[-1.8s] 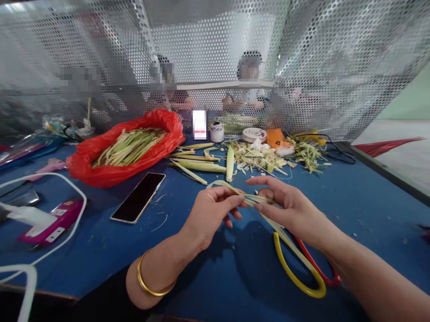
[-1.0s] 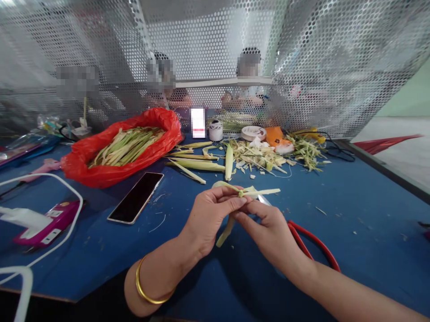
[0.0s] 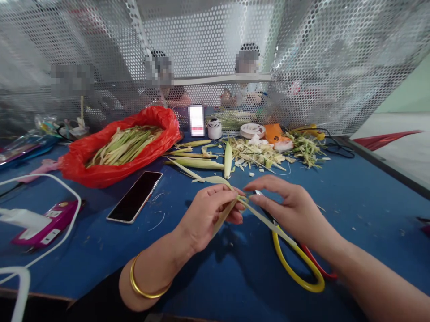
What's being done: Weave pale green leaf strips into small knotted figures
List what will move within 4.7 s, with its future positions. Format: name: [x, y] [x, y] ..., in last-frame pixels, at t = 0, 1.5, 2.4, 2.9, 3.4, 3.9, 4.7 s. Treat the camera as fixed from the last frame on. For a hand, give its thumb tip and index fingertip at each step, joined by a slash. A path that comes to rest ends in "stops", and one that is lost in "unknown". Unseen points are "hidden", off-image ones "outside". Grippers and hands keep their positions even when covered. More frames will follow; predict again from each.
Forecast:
pale green knotted leaf strips: [241, 199] [242, 208] [245, 209] [249, 215] [255, 214] [246, 210] [247, 207]
left hand: [241, 194]/[243, 197] [248, 206]/[244, 210] [250, 204]/[244, 214] [257, 215]/[256, 222] [255, 210]/[254, 219] [255, 201]/[244, 210] [252, 198]/[245, 206]
right hand: [253, 194]/[248, 195] [262, 194]/[263, 205] [253, 197]/[255, 209] [241, 202]/[244, 207] [248, 192]/[250, 200] [248, 212]/[257, 225] [253, 210]/[264, 224]

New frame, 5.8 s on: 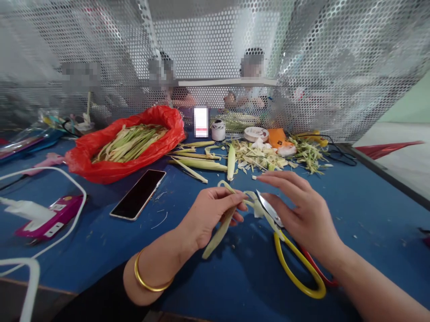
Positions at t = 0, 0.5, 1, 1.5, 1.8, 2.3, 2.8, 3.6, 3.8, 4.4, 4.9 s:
pale green knotted leaf strips: [245, 199] [233, 191] [232, 192] [241, 213] [227, 194] [229, 198] [242, 202] [229, 186] [228, 188] [248, 204] [245, 203]
left hand: [249, 195]/[247, 202] [238, 187]/[238, 189] [241, 191]/[240, 192] [253, 214]/[251, 221] [234, 189]/[238, 190] [236, 190]/[238, 190] [248, 195]/[248, 202] [238, 185]/[233, 184] [235, 187]/[231, 185] [259, 214]/[253, 214] [254, 210]/[248, 210]
right hand: [265, 194]/[256, 188] [248, 206]/[249, 213] [245, 211]/[250, 223] [241, 206]/[241, 212] [239, 226]/[231, 226] [233, 233]/[221, 231] [252, 193]/[254, 201] [244, 199]/[245, 201] [245, 212]/[234, 203] [255, 194]/[256, 201] [251, 199]/[252, 205]

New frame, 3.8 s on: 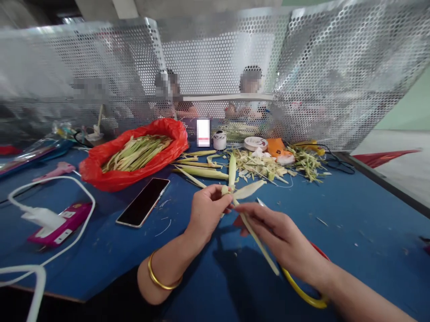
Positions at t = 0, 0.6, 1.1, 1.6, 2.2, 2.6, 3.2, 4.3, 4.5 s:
pale green knotted leaf strips: [230, 195] [249, 210] [246, 210] [238, 205] [238, 203] [240, 204] [242, 210] stops
left hand: [236, 195]/[233, 193] [259, 220]/[254, 221] [255, 217]/[249, 217] [244, 208]/[235, 205] [243, 204]/[233, 203] [245, 207]/[237, 204] [248, 216]/[240, 210] [254, 221]/[246, 216] [253, 222]/[247, 219]
right hand: [247, 219]/[236, 209] [255, 201]/[256, 208] [252, 207]/[253, 212] [271, 195]/[261, 202] [281, 201]/[271, 187] [276, 195]/[271, 189] [274, 184]/[269, 183] [253, 212]/[248, 214] [252, 213]/[249, 207]

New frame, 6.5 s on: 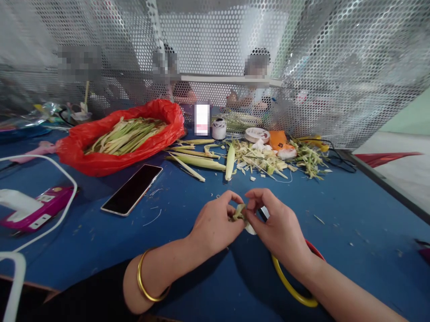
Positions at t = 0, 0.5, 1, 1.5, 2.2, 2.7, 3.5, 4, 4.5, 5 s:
pale green knotted leaf strips: [241, 213] [241, 216] [244, 225] [251, 228] [252, 226] [246, 211] [234, 194] [240, 200] [240, 200] [235, 201]
left hand: [243, 220]/[242, 208] [240, 220]/[242, 203] [237, 227]/[245, 200] [245, 235]/[238, 242] [241, 228]/[247, 239] [246, 219]/[252, 219] [237, 198]/[237, 200] [247, 208]/[244, 213] [247, 208]/[245, 210] [250, 208]/[244, 209]
right hand: [250, 209]/[248, 199] [249, 215]/[245, 211] [240, 216]/[247, 223] [242, 208]/[250, 218] [253, 197]/[259, 208] [260, 190]/[257, 187] [262, 195]/[263, 191] [259, 194]/[258, 197] [258, 197]/[258, 198] [250, 204]/[244, 207]

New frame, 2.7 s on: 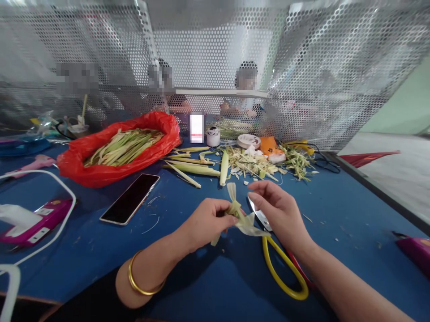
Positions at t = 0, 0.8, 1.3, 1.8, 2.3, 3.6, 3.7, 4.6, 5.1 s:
pale green knotted leaf strips: [239, 214] [227, 199] [233, 204] [233, 204] [229, 205] [247, 234] [247, 230] [237, 210] [228, 197]
left hand: [239, 221]/[245, 221] [230, 202]/[230, 204] [240, 211]/[237, 216] [240, 211]/[238, 214] [242, 211]/[237, 212] [243, 244]/[247, 252] [244, 243]/[254, 247] [247, 218]/[244, 224] [241, 206]/[238, 203]
right hand: [250, 194]/[248, 191] [252, 198]/[253, 194] [251, 198]/[249, 201] [250, 200]/[249, 201] [242, 208]/[237, 210] [236, 181]/[241, 192] [240, 178]/[245, 190] [249, 190]/[251, 199] [226, 216]/[230, 233]

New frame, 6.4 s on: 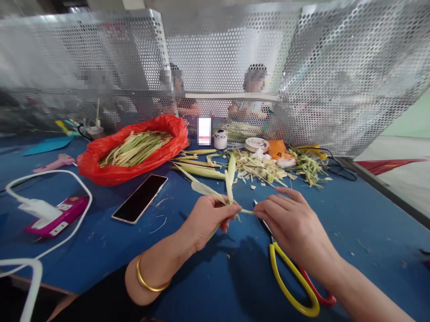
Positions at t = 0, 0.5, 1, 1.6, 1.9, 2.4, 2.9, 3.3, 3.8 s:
pale green knotted leaf strips: [232, 207] [247, 225] [249, 227] [244, 216] [243, 218] [246, 227] [246, 229] [245, 205] [236, 203]
left hand: [245, 207]/[239, 211] [255, 212]/[258, 233] [256, 227]/[250, 242] [248, 215]/[248, 223] [248, 217]/[249, 224] [252, 227]/[252, 232] [256, 230]/[254, 234] [254, 209]/[252, 216] [239, 189]/[247, 208]
right hand: [260, 209]/[256, 218] [248, 206]/[252, 219] [252, 202]/[256, 211] [251, 202]/[253, 210] [250, 202]/[254, 212] [249, 206]/[252, 214] [251, 209]/[253, 219] [246, 184]/[257, 200] [248, 183]/[249, 198]

